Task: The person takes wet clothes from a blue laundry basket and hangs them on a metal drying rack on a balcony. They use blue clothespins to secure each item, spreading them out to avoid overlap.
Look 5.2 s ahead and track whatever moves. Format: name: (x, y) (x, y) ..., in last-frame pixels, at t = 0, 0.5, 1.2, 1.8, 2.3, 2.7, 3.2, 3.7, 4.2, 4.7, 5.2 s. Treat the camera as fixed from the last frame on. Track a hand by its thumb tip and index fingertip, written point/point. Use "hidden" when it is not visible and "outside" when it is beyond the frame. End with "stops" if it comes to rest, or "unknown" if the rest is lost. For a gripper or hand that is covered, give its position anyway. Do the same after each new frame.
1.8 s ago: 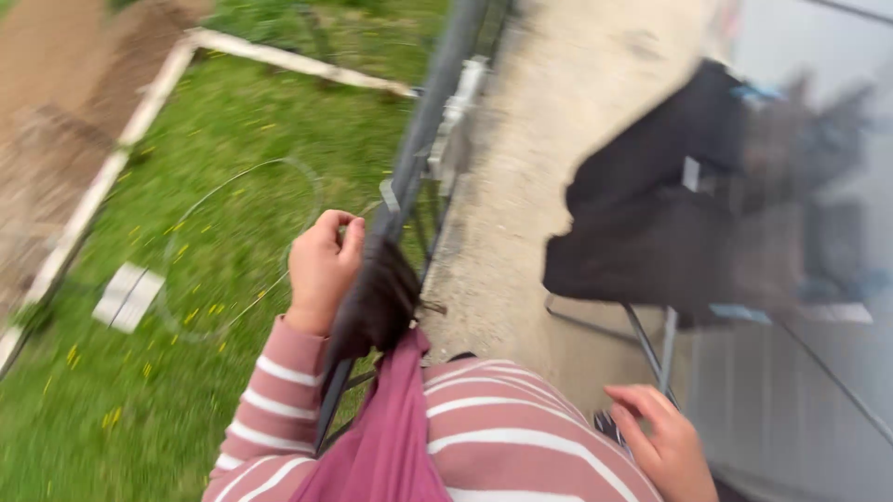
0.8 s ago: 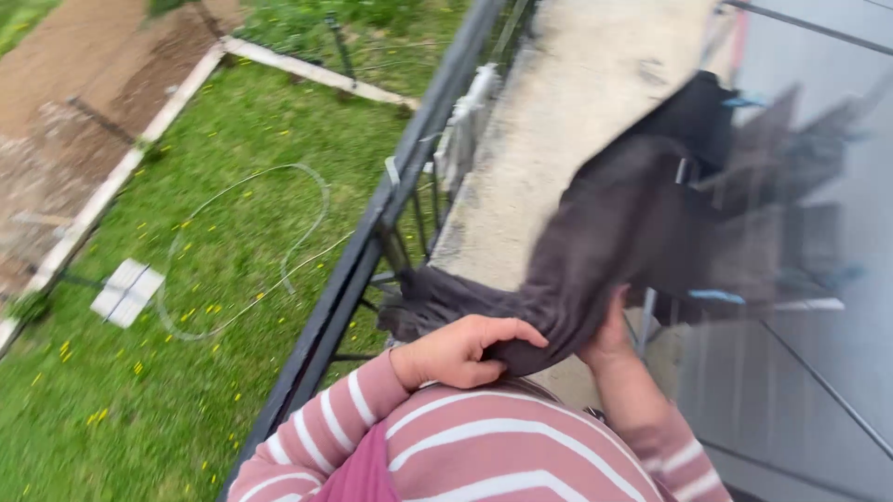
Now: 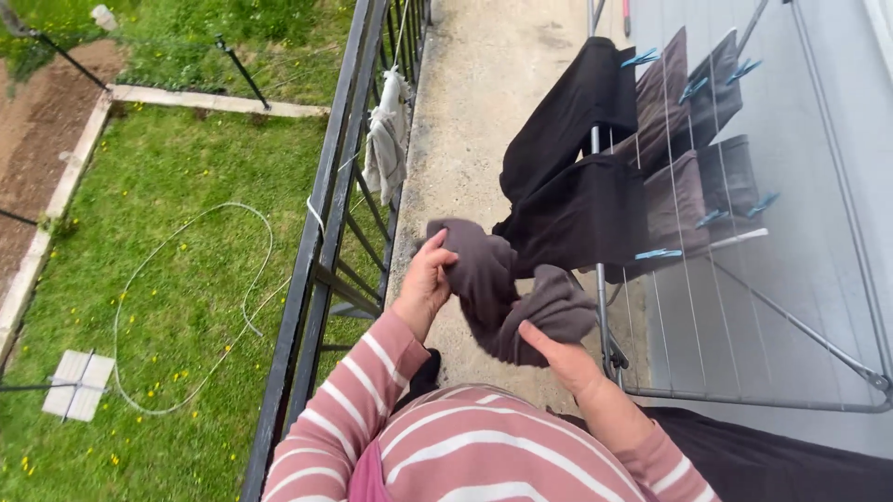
dark brown garment: (505, 300) (507, 285) (486, 165) (508, 36) (494, 16) outside outside outside outside outside outside
left hand: (460, 260)/(452, 230) (448, 309)/(485, 275) (428, 149)/(433, 141) outside outside outside outside outside outside outside outside
right hand: (526, 331)/(523, 318) (563, 254)/(547, 245) (534, 148)/(539, 157) (552, 36)/(547, 46) (485, 26)/(481, 41) outside outside outside outside outside outside

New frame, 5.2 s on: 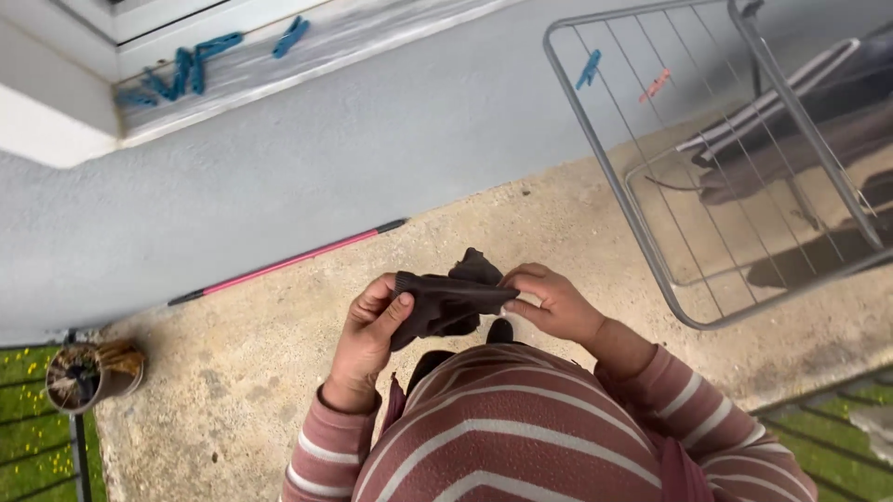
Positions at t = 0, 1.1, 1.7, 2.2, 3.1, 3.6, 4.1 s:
dark brown garment: (449, 300) (512, 244) (547, 264) (604, 276) (586, 249) (532, 161) (535, 130)
left hand: (407, 293)/(413, 293) (449, 183)/(443, 183) (485, 150)/(489, 134) (493, 142)/(515, 132) (522, 95)/(540, 93) (525, 107)/(532, 106) (526, 108)/(529, 102)
right hand: (503, 306)/(504, 299) (641, 302)/(638, 298) (695, 398)/(709, 391) (800, 463)/(796, 468) (673, 401)/(662, 400) (569, 164)/(592, 152) (564, 105)/(571, 100)

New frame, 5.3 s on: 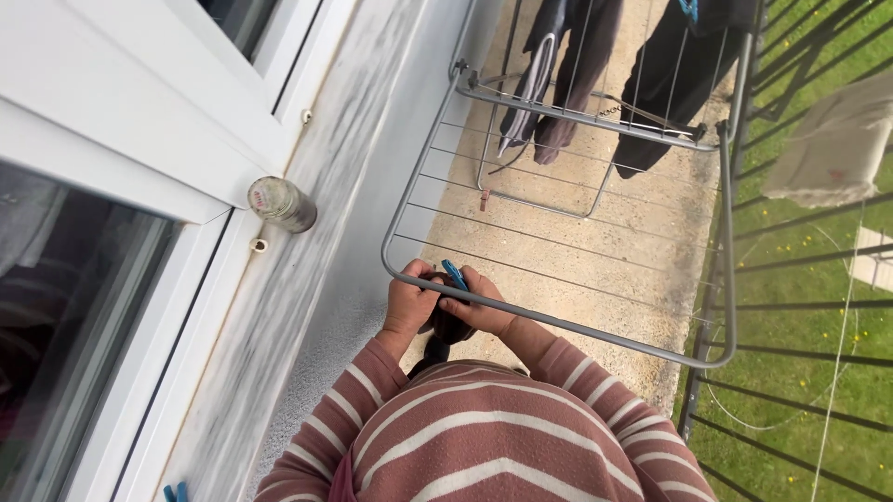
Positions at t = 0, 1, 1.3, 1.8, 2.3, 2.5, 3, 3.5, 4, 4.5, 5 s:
dark brown garment: (446, 314) (483, 294) (514, 320) (478, 302) (451, 269) (455, 274) (443, 283) (433, 285) (473, 286) (515, 319) (504, 294)
blue clothespin: (453, 275) (523, 275) (637, 391) (507, 252) (481, 212) (481, 213) (445, 236) (437, 241) (430, 247) stops
left hand: (440, 278)/(434, 277) (450, 265)/(455, 265) (445, 246)/(456, 242) (455, 265)/(466, 244) (415, 221)/(420, 227) (422, 243)/(417, 243) (418, 249)/(414, 243) (407, 236)/(413, 238) (430, 241)/(427, 224) (613, 318)/(624, 331) (614, 338)/(620, 336)
right hand: (444, 299)/(457, 288) (500, 285)/(502, 290) (617, 387)/(607, 396) (493, 278)/(513, 276) (473, 235)/(491, 233) (471, 230)/(493, 232) (453, 257)/(465, 234) (430, 249)/(436, 240) (522, 350)/(515, 332) (605, 383)/(641, 389) (624, 348)/(652, 338)

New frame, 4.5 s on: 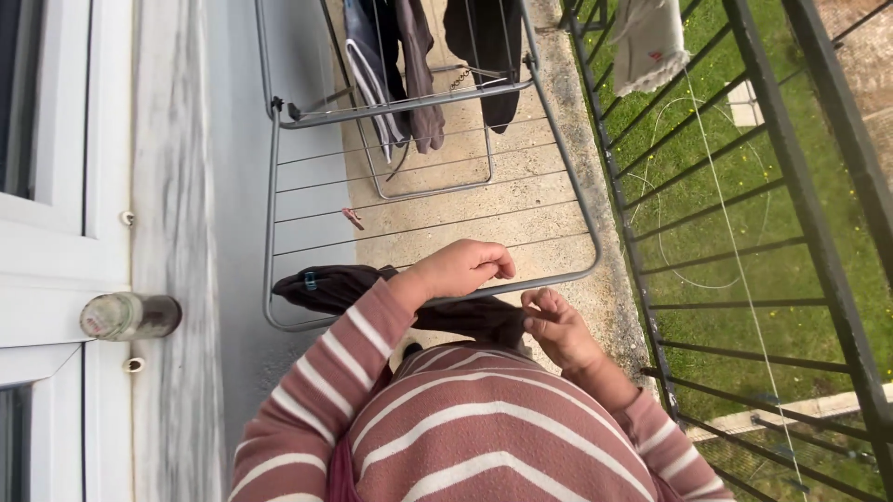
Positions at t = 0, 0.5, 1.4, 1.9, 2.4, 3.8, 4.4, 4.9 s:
dark brown garment: (419, 310) (397, 290) (474, 272) (410, 278) (391, 288) (404, 288) (405, 283) (437, 275)
pink clothespin: (353, 218) (353, 218) (353, 218) (353, 218) (353, 218) (553, 195) (560, 240) hidden
left hand: (495, 267)/(509, 273) (516, 281)/(522, 277) (543, 215)/(544, 209) (548, 255)/(540, 249) (545, 254)/(541, 260) (530, 256)/(530, 249) (528, 252)/(528, 244) (379, 352)/(379, 348)
right hand: (523, 324)/(552, 314) (531, 285)/(549, 265) (570, 240)/(572, 246) (575, 246)/(588, 245) (511, 208)/(502, 196) (546, 194)/(547, 179) (551, 244)/(553, 231) (576, 262)/(569, 251)

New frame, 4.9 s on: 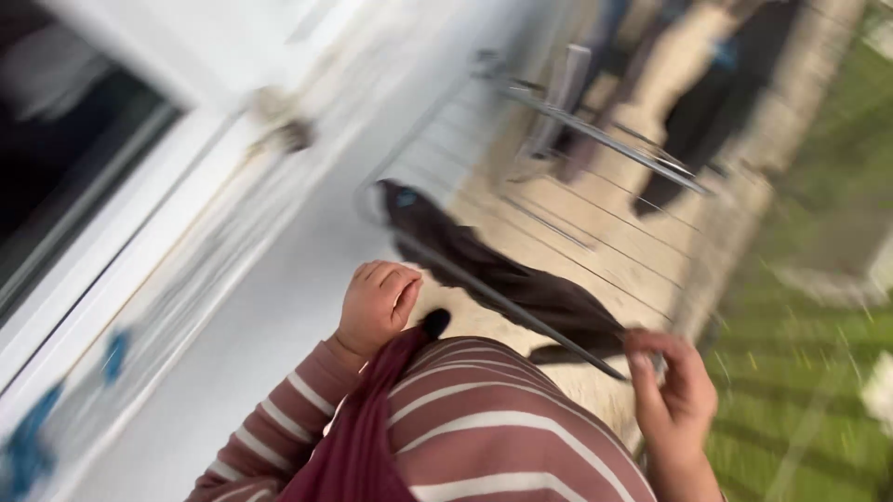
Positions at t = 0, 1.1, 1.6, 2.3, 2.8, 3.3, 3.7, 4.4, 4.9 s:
bunch of blue clothespins: (25, 460) (30, 439) outside (465, 273) (439, 320) (581, 363) (660, 397) outside outside
blue clothespin: (114, 356) (114, 356) (114, 356) (114, 356) (114, 356) (169, 303) (553, 301) (780, 411) outside
left hand: (416, 285)/(418, 283) (66, 412)/(26, 435) (24, 465)/outside (498, 297)/(483, 244) (319, 316)/(308, 292) (176, 307)/(160, 287) (531, 307)/(552, 290) (766, 411)/(772, 391) outside
right hand: (633, 354)/(635, 340) (564, 388)/(557, 387) (553, 380)/(551, 378) (492, 251)/(469, 249) (479, 279)/(468, 287) (541, 369)/(561, 363) (589, 389)/(604, 390) (856, 457)/(847, 458) outside

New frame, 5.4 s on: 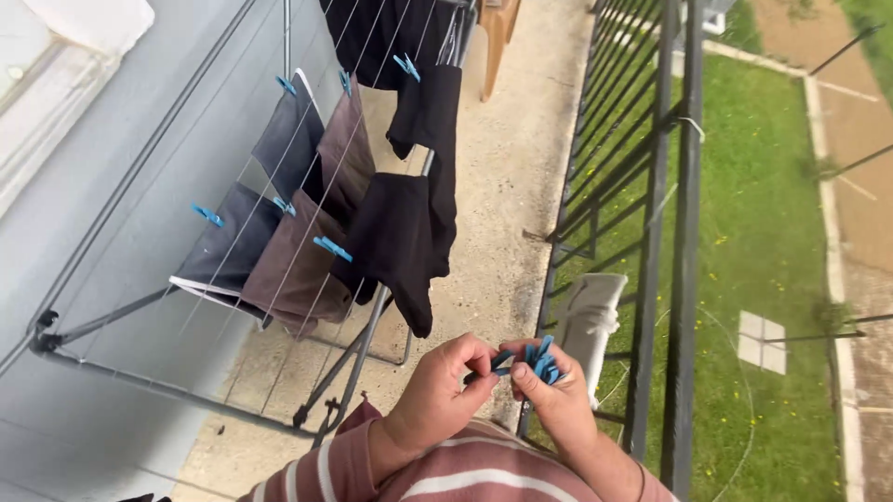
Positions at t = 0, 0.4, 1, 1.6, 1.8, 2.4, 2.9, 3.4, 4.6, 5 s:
bunch of blue clothespins: (540, 361) (600, 202) (685, 134) outside outside outside outside outside outside outside
blue clothespin: (495, 365) (567, 192) hidden hidden hidden hidden hidden hidden hidden hidden
left hand: (494, 377)/(484, 376) (564, 200)/(553, 194) (585, 68)/(582, 73) outside outside outside outside outside outside outside
right hand: (514, 369)/(507, 352) (577, 205)/(574, 198) (696, 117)/(678, 121) outside outside outside outside outside outside outside

